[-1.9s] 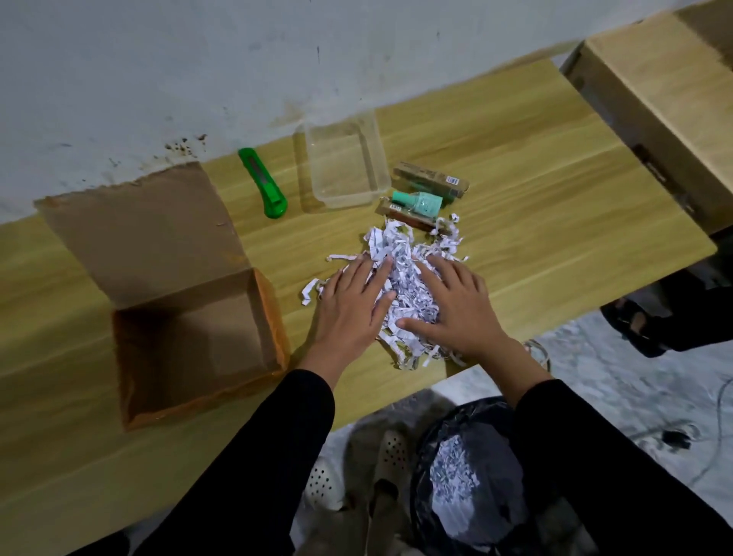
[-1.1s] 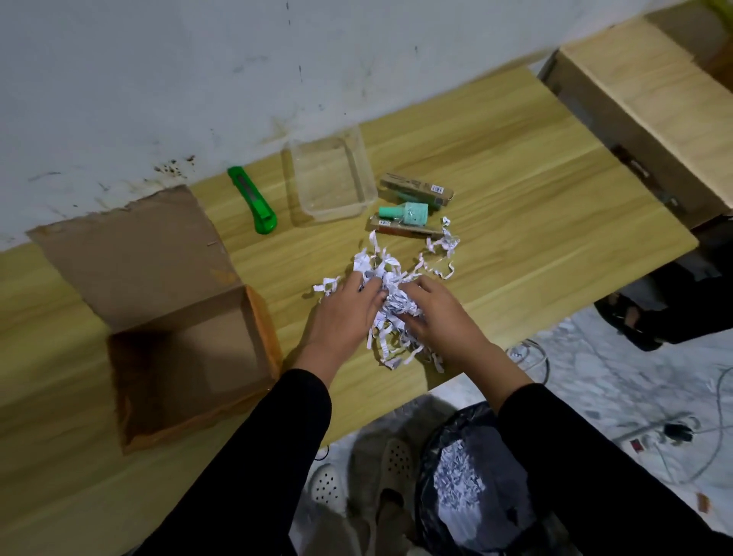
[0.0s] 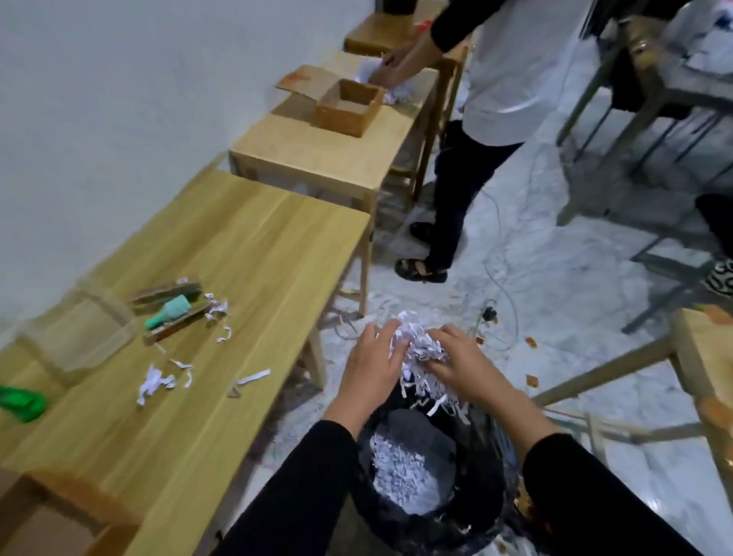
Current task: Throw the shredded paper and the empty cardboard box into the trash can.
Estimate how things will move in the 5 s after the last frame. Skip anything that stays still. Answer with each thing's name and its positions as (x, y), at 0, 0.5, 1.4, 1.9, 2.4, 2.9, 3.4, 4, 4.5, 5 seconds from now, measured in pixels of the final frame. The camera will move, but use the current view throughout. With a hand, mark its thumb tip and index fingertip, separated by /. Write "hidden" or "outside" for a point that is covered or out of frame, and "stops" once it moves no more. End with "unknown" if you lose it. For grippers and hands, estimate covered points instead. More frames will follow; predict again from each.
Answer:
pile of white shredded paper: (419, 355) (427, 436) (396, 466) stops
small bunch of white paper scraps: (183, 350) (183, 350) (183, 350) (216, 316) (227, 324) (202, 358) (212, 370) (217, 374) (194, 405) (213, 403)
left hand: (409, 335)/(402, 321) (439, 424)/(431, 406) (240, 337)/(236, 325) (169, 353)/(139, 342) (175, 360)/(146, 345) (176, 384)/(148, 366) (179, 396)/(177, 386) (191, 384)/(177, 365) (136, 441)/(114, 423) (138, 439)/(120, 421)
right hand: (420, 362)/(417, 333) (453, 442)/(457, 405) (311, 331)/(310, 303) (209, 325)/(200, 292) (226, 319)/(216, 311) (195, 353)/(177, 333) (207, 360)/(191, 359) (209, 416)/(215, 343) (163, 436)/(150, 370) (201, 409)/(204, 408)

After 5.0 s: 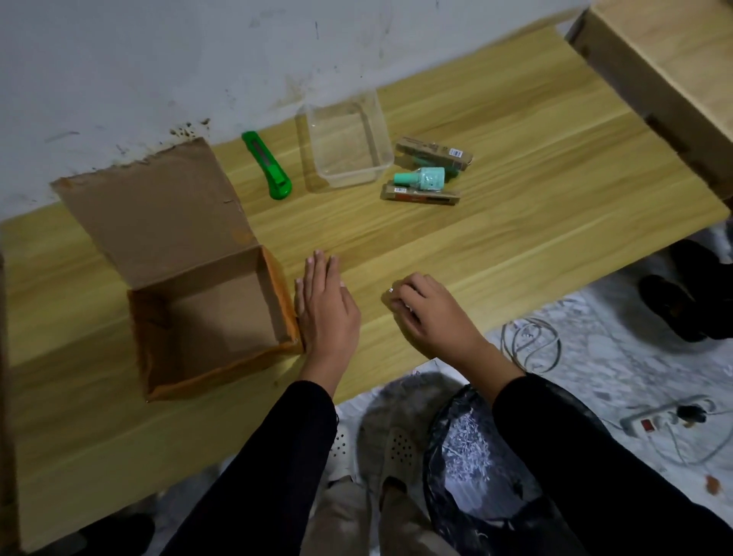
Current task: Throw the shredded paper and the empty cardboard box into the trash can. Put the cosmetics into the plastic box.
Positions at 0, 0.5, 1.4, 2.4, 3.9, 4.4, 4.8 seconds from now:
small bunch of white paper scraps: (399, 296) (573, 427) hidden hidden hidden hidden hidden
open brown cardboard box: (204, 298) (204, 298) (204, 298) (520, 328) (522, 501) hidden hidden
bunch of mint bottles and slim cosmetic cartons: (425, 175) (425, 175) (425, 175) (425, 175) (425, 175) (425, 175) (419, 160)
left hand: (336, 282)/(331, 254) (421, 290)/(410, 262) (340, 250)/(327, 216) (434, 297)/(431, 259) (540, 304)/(528, 261) (310, 150)/(294, 136) (318, 138)/(300, 115)
right hand: (396, 301)/(396, 300) (552, 412)/(550, 417) (490, 285)/(521, 252) (591, 357)/(600, 317) (591, 348)/(616, 329) (422, 200)/(448, 138) (406, 184)/(426, 115)

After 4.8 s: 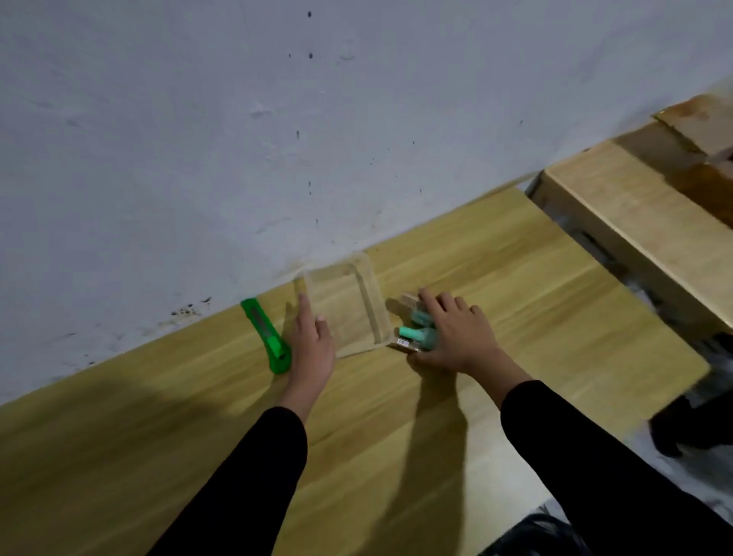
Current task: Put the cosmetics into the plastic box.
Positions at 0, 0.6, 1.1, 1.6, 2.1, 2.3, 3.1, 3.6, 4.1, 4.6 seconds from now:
bunch of mint bottles and slim cosmetic cartons: (419, 328) (411, 314) (379, 292) (360, 281) (307, 311) (303, 313) (303, 314) (309, 315) (303, 317) (298, 308)
clear plastic box: (347, 306) (337, 310) (311, 312) (308, 311) (300, 316) stops
left hand: (320, 315)/(301, 290) (311, 336)/(291, 307) (291, 344)/(272, 318) (287, 343)/(263, 318) (288, 348)/(268, 321) (289, 349)/(268, 319) (287, 348)/(270, 318) (286, 345)/(269, 317) (287, 344)/(271, 315) (284, 336)/(269, 309)
right hand: (408, 356)/(423, 286) (393, 341)/(425, 283) (357, 315)/(392, 256) (340, 303)/(375, 251) (293, 334)/(321, 271) (295, 327)/(315, 277) (302, 357)/(309, 292) (314, 345)/(327, 299) (307, 354)/(313, 298) (303, 344)/(314, 298)

